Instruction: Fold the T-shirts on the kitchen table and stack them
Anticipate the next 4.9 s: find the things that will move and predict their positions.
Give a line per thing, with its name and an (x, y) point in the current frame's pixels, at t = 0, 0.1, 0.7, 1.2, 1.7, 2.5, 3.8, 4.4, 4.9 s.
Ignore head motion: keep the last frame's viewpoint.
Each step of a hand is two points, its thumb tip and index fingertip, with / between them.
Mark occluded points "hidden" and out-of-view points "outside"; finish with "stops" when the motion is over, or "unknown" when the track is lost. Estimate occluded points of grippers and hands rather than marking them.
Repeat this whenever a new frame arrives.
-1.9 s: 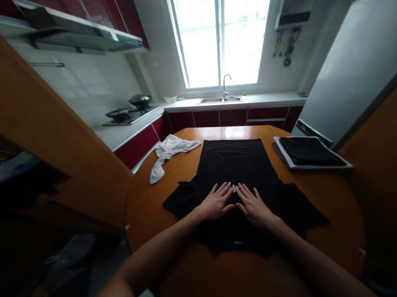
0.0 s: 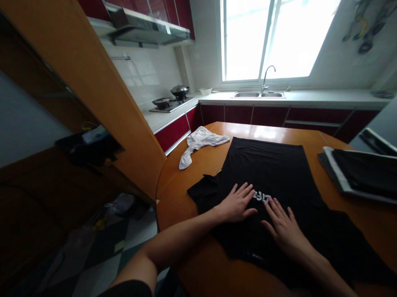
left hand: (258, 212)/(257, 191) (259, 215)/(257, 192) (261, 223)/(261, 196) (261, 223)/(271, 208) (260, 222)/(270, 207) (263, 230)/(276, 215) (203, 170)/(201, 163) (193, 189)/(191, 186) (193, 190)/(192, 192)
right hand: (264, 218)/(263, 200) (264, 218)/(263, 201) (270, 214)/(269, 200) (364, 237)/(357, 223) (369, 248)/(380, 242) (301, 241)/(294, 219) (272, 211)/(270, 194) (220, 195)/(220, 182) (220, 196)/(220, 182)

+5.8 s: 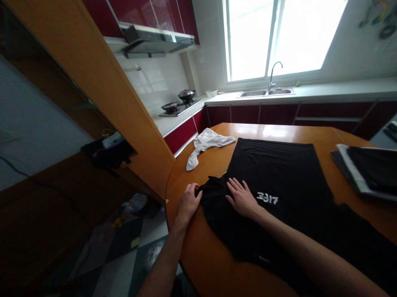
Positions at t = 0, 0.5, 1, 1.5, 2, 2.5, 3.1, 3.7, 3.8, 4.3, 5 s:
left hand: (201, 190)/(200, 188) (201, 191)/(199, 194) (243, 211)/(243, 207) (228, 174)/(234, 172) (230, 178)/(232, 169) (228, 177)/(231, 168) (234, 185)/(237, 174) (235, 185)/(237, 173) (235, 185)/(237, 174) (237, 189)/(241, 178) (243, 196)/(247, 183)
right hand: (226, 196)/(226, 183) (227, 193)/(226, 183) (240, 179)/(237, 182) (245, 188)/(243, 179) (243, 193)/(239, 183) (234, 202)/(233, 187) (242, 192)/(240, 182) (241, 178)/(240, 176) (241, 180)/(241, 175) (237, 220)/(233, 201) (245, 248)/(239, 224)

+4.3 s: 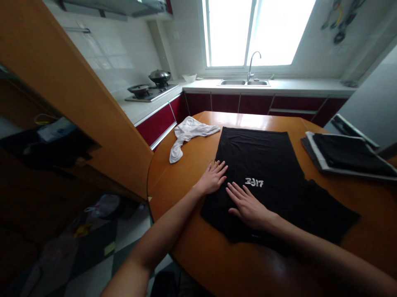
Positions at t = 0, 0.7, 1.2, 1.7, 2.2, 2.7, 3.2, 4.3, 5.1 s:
left hand: (226, 178)/(229, 167) (233, 184)/(235, 171) (240, 191)/(240, 173) (232, 179)/(236, 167) (228, 176)/(232, 168) (228, 177)/(233, 168) (228, 177)/(233, 169) (231, 179)/(232, 166) (222, 167)/(222, 158)
right hand: (229, 207)/(223, 189) (240, 231)/(232, 210) (280, 222)/(274, 209) (320, 232)/(311, 224) (241, 198)/(239, 195) (239, 197)/(235, 190) (241, 197)/(237, 188) (241, 204)/(234, 203) (239, 203)/(234, 203)

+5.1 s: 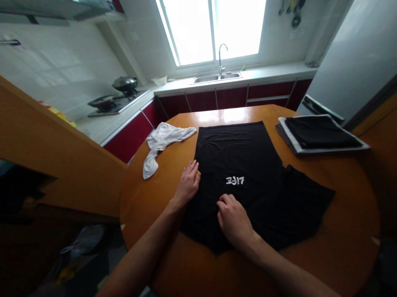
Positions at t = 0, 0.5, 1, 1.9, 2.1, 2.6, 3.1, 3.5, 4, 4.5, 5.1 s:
black T-shirt with white lettering and yellow print: (237, 178) (237, 178) (237, 178) (237, 178) (236, 173) (235, 173) (232, 173) (231, 172) (235, 176) stops
left hand: (200, 173)/(200, 163) (209, 187)/(212, 173) (214, 207)/(216, 189) (235, 202)/(241, 185) (261, 204)/(266, 188) (266, 180)/(269, 177) (265, 185)/(268, 177) (259, 185)/(267, 173) (232, 160)/(235, 155) (248, 198)/(254, 198) (277, 200)/(277, 179)
right hand: (221, 210)/(216, 210) (222, 210)/(217, 211) (227, 207)/(219, 207) (326, 188)/(332, 187) (317, 188)/(327, 185) (324, 183)/(326, 184) (271, 189)/(267, 191) (296, 189)/(286, 178) (300, 203)/(290, 187) (303, 220)/(286, 203) (283, 179)/(277, 166)

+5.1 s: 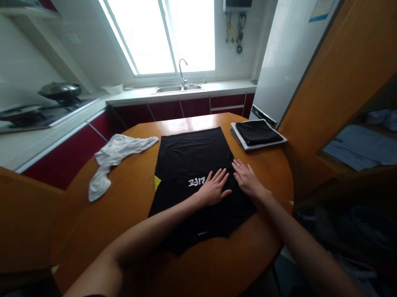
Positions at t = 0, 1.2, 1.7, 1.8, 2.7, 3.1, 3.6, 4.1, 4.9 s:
left hand: (232, 192)/(231, 174) (232, 193)/(229, 175) (197, 155)/(198, 143) (180, 156)/(180, 145) (182, 191)/(181, 177) (182, 191)/(181, 177) (180, 188)/(178, 173) (182, 190)/(178, 176) (182, 191)/(176, 175)
right hand: (235, 173)/(231, 163) (228, 162)/(228, 156) (238, 157)/(237, 150) (237, 157)/(235, 150) (216, 183)/(217, 169) (215, 194)/(216, 176) (218, 183)/(222, 167) (219, 183)/(223, 170) (219, 184)/(223, 171)

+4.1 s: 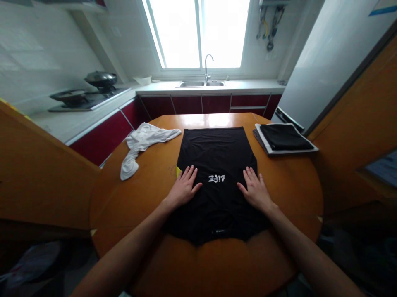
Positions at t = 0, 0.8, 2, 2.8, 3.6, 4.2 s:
left hand: (202, 183)/(198, 169) (201, 184)/(196, 168) (209, 195)/(211, 176) (207, 203)/(214, 182) (166, 233)/(174, 232) (165, 233)/(169, 236)
right hand: (238, 183)/(243, 171) (238, 184)/(243, 171) (232, 188)/(231, 173) (234, 196)/(228, 180) (270, 225)/(263, 222) (276, 227)/(269, 229)

